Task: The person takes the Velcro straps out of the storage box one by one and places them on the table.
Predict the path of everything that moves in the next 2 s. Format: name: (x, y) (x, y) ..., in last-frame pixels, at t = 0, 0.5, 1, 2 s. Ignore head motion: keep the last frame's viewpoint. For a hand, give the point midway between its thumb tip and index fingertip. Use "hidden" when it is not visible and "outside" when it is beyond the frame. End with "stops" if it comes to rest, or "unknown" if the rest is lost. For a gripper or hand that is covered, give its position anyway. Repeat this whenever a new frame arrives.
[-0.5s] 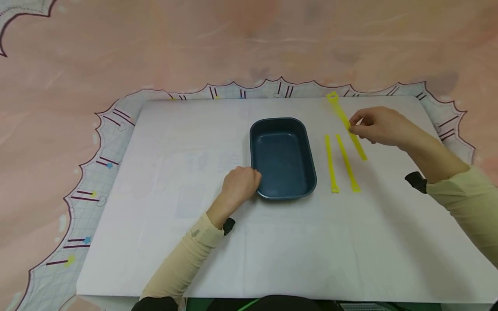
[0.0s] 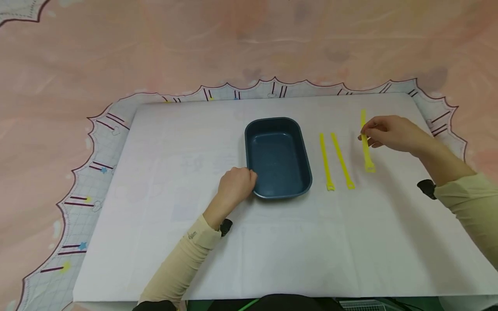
yellow Velcro strap: (365, 142) (363, 160) (356, 162) hidden
right hand: (355, 135) (352, 152) (349, 157) unknown

